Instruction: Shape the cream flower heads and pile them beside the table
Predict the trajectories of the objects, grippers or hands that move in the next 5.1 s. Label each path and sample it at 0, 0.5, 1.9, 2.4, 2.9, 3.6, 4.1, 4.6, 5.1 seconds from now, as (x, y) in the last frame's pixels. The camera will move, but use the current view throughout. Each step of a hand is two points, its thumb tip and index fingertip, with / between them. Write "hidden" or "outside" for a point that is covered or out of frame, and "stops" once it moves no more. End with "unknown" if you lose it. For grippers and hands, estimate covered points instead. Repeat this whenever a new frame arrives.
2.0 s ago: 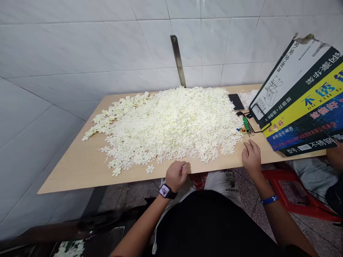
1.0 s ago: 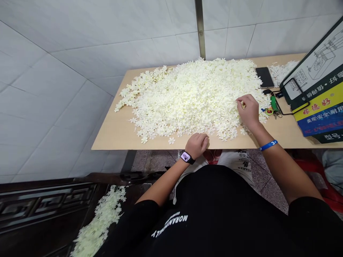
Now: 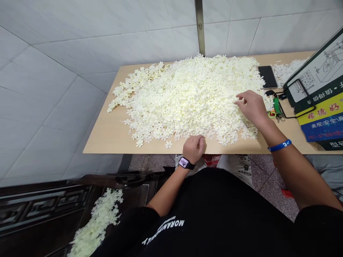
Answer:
small stack of cream fabric flowers: hidden hidden (238, 94) (236, 80) (235, 82) (235, 86) (237, 101) (239, 109) (233, 105)
left hand: (202, 139)/(204, 138) (201, 139)/(203, 137) (234, 100)/(239, 92) (231, 83)/(237, 74) (228, 75)/(234, 68) (236, 87)/(240, 77) (238, 104)/(243, 93) (237, 108)/(247, 101) (238, 108)/(245, 92)
right hand: (235, 101)/(234, 98) (240, 99)/(237, 96) (236, 92)/(232, 98) (235, 73)/(234, 79) (232, 66)/(231, 74) (237, 81)/(235, 80) (236, 100)/(235, 96) (238, 104)/(238, 102) (233, 101)/(230, 98)

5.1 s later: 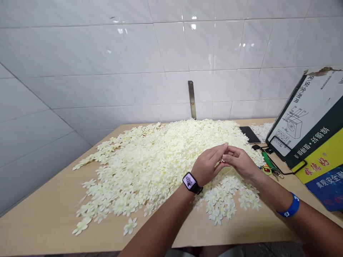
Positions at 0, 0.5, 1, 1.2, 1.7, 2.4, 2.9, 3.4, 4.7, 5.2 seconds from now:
small stack of cream fabric flowers: (222, 161) (231, 163) hidden hidden hidden hidden hidden hidden (230, 163) (228, 161)
left hand: (228, 164)/(231, 147) (231, 166)/(235, 160) (231, 165)/(241, 159) (233, 165)/(240, 158) (231, 166)/(242, 161) (231, 166)/(240, 160) (232, 169)/(242, 164) (233, 164)/(239, 152) (230, 165)/(235, 152) (234, 168)/(235, 155)
right hand: (221, 157)/(218, 153) (225, 167)/(223, 168) (229, 166)/(224, 165) (227, 164)/(227, 168) (229, 167)/(231, 173) (232, 168)/(226, 162) (232, 172)/(223, 155) (231, 161)/(231, 168) (228, 160)/(228, 170) (230, 161)/(227, 172)

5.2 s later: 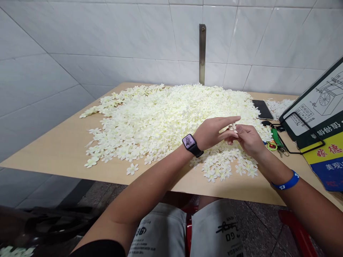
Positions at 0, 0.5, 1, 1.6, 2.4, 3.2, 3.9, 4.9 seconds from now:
left hand: (238, 136)/(243, 122) (232, 129)/(243, 123) (234, 132)/(245, 124) (234, 131)/(242, 125) (231, 130)/(243, 122) (235, 125)/(229, 132) (234, 123)/(225, 134) (239, 119)/(227, 132)
right hand: (236, 125)/(229, 139) (237, 125)/(229, 132) (236, 124)/(230, 137) (236, 125)/(234, 140) (235, 126)/(234, 137) (234, 127)/(240, 138) (235, 127)/(238, 136) (237, 124)/(240, 135)

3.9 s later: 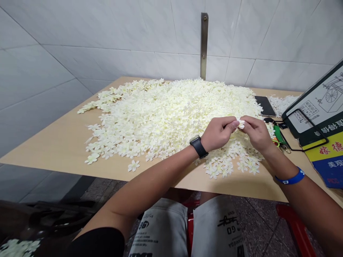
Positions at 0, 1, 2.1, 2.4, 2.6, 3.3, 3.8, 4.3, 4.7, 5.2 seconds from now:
small stack of cream fabric flowers: (241, 124) (241, 122) (241, 126) (242, 119) (238, 120) (239, 117) (243, 118) (242, 117) (238, 119) (237, 119)
left hand: (237, 120)/(227, 131) (242, 116)/(229, 129) (244, 126)/(227, 138) (237, 120)/(238, 125) (234, 119)/(239, 118) (232, 117)/(231, 122) (229, 115)/(228, 121) (231, 117)/(228, 115) (234, 120)/(237, 121) (232, 119)/(236, 118)
right hand: (238, 123)/(241, 133) (241, 121)/(243, 132) (241, 121)/(244, 134) (246, 115)/(245, 128) (241, 117)/(237, 127) (240, 119)/(240, 116) (241, 119)/(243, 119) (239, 119)/(242, 119) (235, 122)/(237, 121) (234, 122)/(236, 121)

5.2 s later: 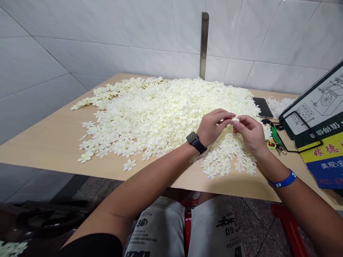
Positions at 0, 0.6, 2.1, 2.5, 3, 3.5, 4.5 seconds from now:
left hand: (231, 119)/(234, 118) (226, 113)/(225, 120) (229, 117)/(230, 121) (229, 119)/(228, 122) (231, 120)/(234, 118) (226, 116)/(226, 120) (230, 120)/(232, 121)

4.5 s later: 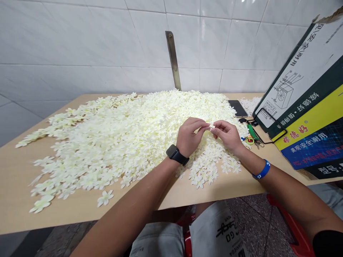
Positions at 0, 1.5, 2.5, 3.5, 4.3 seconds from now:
left hand: (209, 127)/(210, 127) (201, 125)/(208, 123) (208, 124)/(206, 129) (212, 129)/(214, 130) (202, 123)/(203, 125)

